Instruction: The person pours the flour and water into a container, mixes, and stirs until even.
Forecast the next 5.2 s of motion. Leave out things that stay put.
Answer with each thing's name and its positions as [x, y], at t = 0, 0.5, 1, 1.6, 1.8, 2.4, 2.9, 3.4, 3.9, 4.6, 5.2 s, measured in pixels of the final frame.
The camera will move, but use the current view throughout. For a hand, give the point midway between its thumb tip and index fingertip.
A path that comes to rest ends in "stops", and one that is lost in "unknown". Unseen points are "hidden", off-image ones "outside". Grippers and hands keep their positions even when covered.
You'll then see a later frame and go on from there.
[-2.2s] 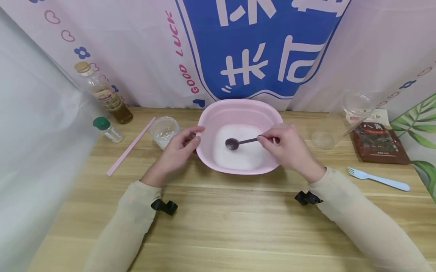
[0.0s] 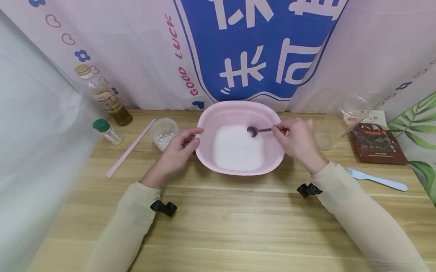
dark brown long-handled spoon: [266, 130] [245, 150] [268, 136] [243, 155] [245, 158] [264, 133] [254, 154] [252, 136] [264, 134] [265, 146] [266, 138]
right hand: [266, 131] [251, 149] [267, 138] [246, 155] [248, 157] [264, 136] [259, 151] [255, 137] [263, 135] [267, 146] [271, 138]

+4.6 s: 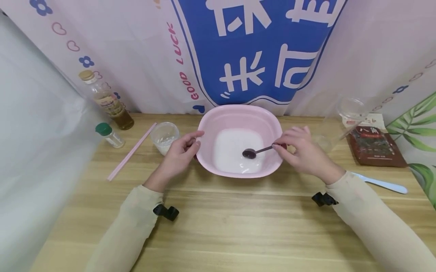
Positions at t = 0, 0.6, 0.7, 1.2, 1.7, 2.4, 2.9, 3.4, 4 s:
dark brown long-handled spoon: [264, 149] [266, 141] [263, 144] [264, 146] [266, 141] [262, 146] [263, 150] [253, 139] [244, 140]
right hand: [266, 148] [270, 140] [269, 142] [268, 143] [270, 141] [267, 143] [265, 148] [254, 142] [243, 144]

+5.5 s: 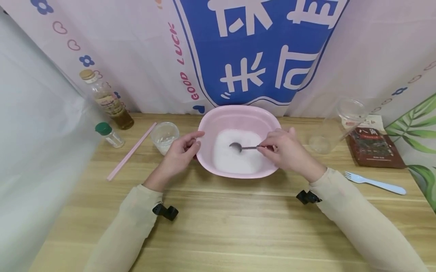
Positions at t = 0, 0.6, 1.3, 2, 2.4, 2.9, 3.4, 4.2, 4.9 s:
dark brown long-handled spoon: [250, 147] [252, 144] [266, 151] [252, 137] [270, 133] [250, 161] [258, 140] [239, 155] [268, 134]
right hand: [253, 151] [253, 145] [266, 146] [251, 139] [268, 134] [255, 158] [259, 141] [245, 156] [269, 134]

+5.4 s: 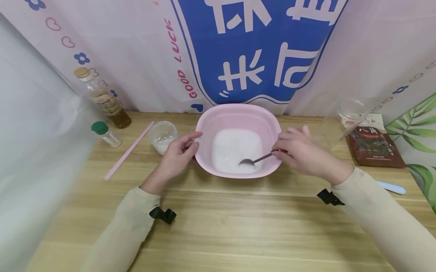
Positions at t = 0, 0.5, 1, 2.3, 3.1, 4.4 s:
dark brown long-handled spoon: [262, 158] [235, 143] [268, 131] [260, 136] [250, 143] [251, 141]
right hand: [264, 155] [238, 144] [264, 133] [258, 137] [253, 141] [252, 140]

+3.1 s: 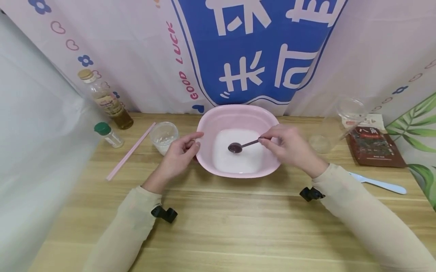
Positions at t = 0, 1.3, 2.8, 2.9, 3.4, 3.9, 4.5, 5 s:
dark brown long-handled spoon: [251, 143] [251, 141] [264, 132] [263, 132] [261, 154] [238, 143] [257, 132] [255, 145]
right hand: [254, 141] [253, 140] [262, 133] [262, 132] [259, 150] [240, 143] [257, 133] [257, 145]

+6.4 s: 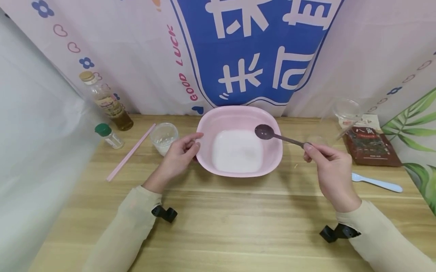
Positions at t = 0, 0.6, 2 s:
dark brown long-handled spoon: [286, 139] [322, 163] [306, 184]
right hand: [298, 145] [332, 169] [312, 197]

